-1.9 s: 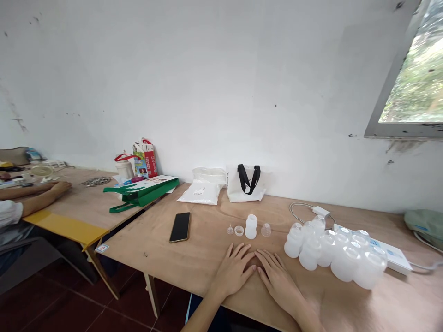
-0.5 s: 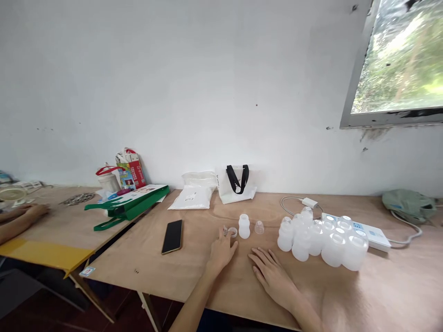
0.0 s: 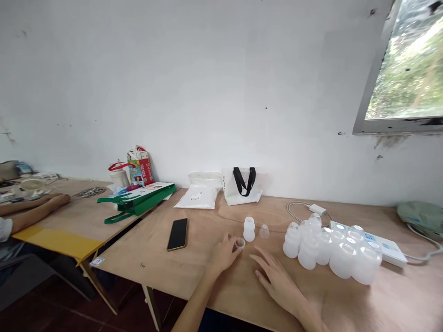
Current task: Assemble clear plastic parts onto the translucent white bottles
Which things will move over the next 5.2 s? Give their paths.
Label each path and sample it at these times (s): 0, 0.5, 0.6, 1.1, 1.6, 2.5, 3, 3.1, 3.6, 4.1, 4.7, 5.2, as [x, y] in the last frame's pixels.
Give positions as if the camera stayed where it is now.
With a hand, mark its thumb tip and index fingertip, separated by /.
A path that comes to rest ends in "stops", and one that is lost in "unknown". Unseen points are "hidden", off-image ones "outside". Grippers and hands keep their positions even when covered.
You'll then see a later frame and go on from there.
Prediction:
clear silicone nipple: hidden hidden hidden hidden hidden [241, 251] [239, 248] [240, 247] [241, 247] [250, 236] [246, 237] [244, 247]
translucent screw collar ring: [240, 243] [242, 250] [242, 248] [243, 247] [244, 248] [251, 251] [251, 251] [251, 251] [251, 251] [252, 252] [250, 255] [243, 250]
left hand: [239, 248]/[239, 246] [240, 257]/[241, 252] [240, 255]/[242, 250] [240, 255]/[241, 246] [241, 255]/[242, 244] [239, 257]/[244, 243] [240, 250]/[238, 238] [240, 249]/[238, 237] [244, 253]/[242, 238] [251, 267]/[256, 257] [250, 265]/[253, 262] [244, 257]/[242, 238]
right hand: [259, 268]/[249, 255] [250, 228]/[251, 213] [252, 229]/[253, 214] [248, 232]/[254, 216] [252, 232]/[254, 220] [250, 239]/[252, 226] [259, 236]/[257, 231] [255, 242]/[251, 239] [245, 252]/[241, 251] [253, 237]/[252, 238] [247, 242]/[246, 235] [247, 242]/[245, 241]

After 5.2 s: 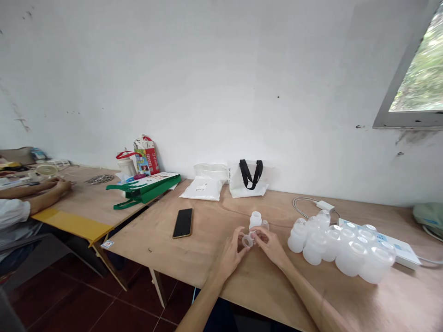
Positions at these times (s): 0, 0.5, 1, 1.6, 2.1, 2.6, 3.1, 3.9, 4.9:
left hand: [248, 248]/[246, 230] [249, 247]/[247, 229] [247, 246]/[249, 230] [250, 247]/[249, 233] [250, 247]/[253, 234] [253, 252]/[257, 239] [255, 252]/[256, 243] [250, 244]/[251, 242] [246, 244]/[247, 239]
right hand: [252, 234]/[249, 233] [252, 234]/[251, 236] [251, 235]/[252, 238] [251, 241]/[253, 240] [251, 240]/[256, 236] [249, 245]/[255, 241] [247, 245]/[254, 242] [247, 242]/[248, 240] [246, 244]/[243, 237]

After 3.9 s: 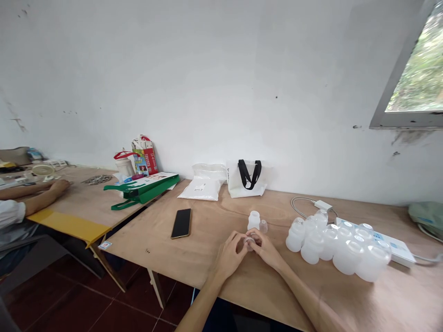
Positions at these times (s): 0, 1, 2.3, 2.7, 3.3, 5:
translucent white baby bottle: [254, 221] [254, 221] [255, 222] [257, 219] [257, 227] [249, 229]
clear silicone nipple: [248, 242] [245, 242] [267, 222] [271, 217] [266, 225] hidden
translucent screw collar ring: [248, 243] [245, 244] [265, 221] [270, 217] [264, 225] [258, 230]
left hand: [248, 244]/[250, 242] [244, 244]/[246, 239] [264, 227]/[250, 211] [264, 224]/[259, 218] [260, 233]/[259, 228] [251, 232]/[250, 230]
right hand: [245, 242]/[246, 240] [245, 244]/[242, 237] [269, 226]/[266, 217] [272, 221]/[269, 210] [262, 225]/[261, 221] [257, 228]/[259, 233]

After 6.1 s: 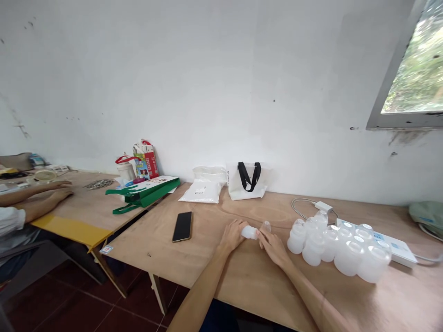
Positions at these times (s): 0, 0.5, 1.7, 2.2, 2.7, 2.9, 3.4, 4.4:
translucent white baby bottle: [249, 232] [248, 232] [248, 231] [249, 232] [251, 220] [245, 223] stops
translucent screw collar ring: [258, 234] [257, 234] [257, 233] [258, 233] [262, 224] [256, 228] stops
left hand: [248, 233]/[248, 231] [246, 231]/[248, 230] [246, 231]/[248, 231] [247, 231]/[248, 230] [245, 217]/[242, 211] [235, 210]/[242, 219] [247, 219]/[241, 220] [241, 215]/[240, 221]
right hand: [257, 232]/[259, 243] [257, 233]/[259, 240] [257, 232]/[258, 240] [256, 229]/[258, 241] [263, 224]/[264, 232] [258, 229]/[258, 232] [258, 228]/[259, 240] [257, 231]/[256, 230]

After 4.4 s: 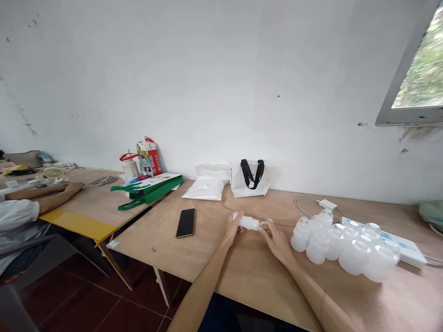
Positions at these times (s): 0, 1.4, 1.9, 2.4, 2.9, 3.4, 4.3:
translucent white baby bottle: [247, 222] [246, 222] [240, 218] [242, 219] [246, 221] [250, 223] [258, 228]
clear silicone nipple: hidden [263, 227] [256, 217] [257, 220] [262, 224] [267, 226] [268, 219]
translucent screw collar ring: [258, 226] [259, 226] [251, 217] [253, 219] [257, 223] [262, 225] [264, 222]
left hand: [244, 212]/[242, 219] [244, 212]/[242, 216] [235, 208]/[236, 214] [237, 209]/[238, 215] [240, 210]/[239, 216] [252, 220]/[247, 221] [258, 238]/[258, 230]
right hand: [260, 228]/[259, 227] [261, 224]/[263, 237] [268, 225]/[264, 221] [265, 230]/[261, 223] [261, 227]/[260, 221] [263, 226]/[263, 221] [255, 225]/[257, 220]

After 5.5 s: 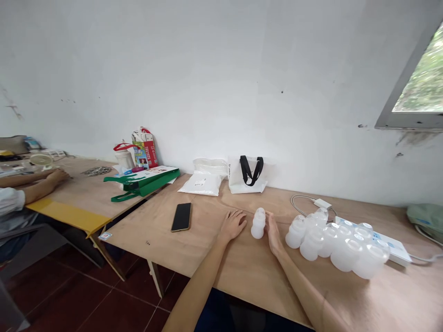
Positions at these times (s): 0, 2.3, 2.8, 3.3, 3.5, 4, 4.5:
translucent white baby bottle: [258, 225] [260, 211] [280, 216] [283, 218] [283, 218] [286, 218] [296, 216]
clear silicone nipple: [261, 212] [262, 199] [283, 204] [286, 207] [286, 206] [290, 205] [300, 208]
translucent screw collar ring: [260, 217] [261, 204] [282, 209] [285, 211] [285, 211] [288, 210] [298, 212]
clear plastic dome cap: [261, 212] [262, 200] [283, 205] [286, 207] [286, 206] [290, 205] [300, 208]
left hand: [246, 221]/[247, 216] [264, 223]/[261, 217] [283, 228]/[279, 222] [280, 231]/[281, 219] [279, 230]/[277, 222] [278, 231]/[280, 228] [282, 234]/[288, 229]
right hand: [271, 213]/[259, 213] [235, 240]/[235, 243] unknown

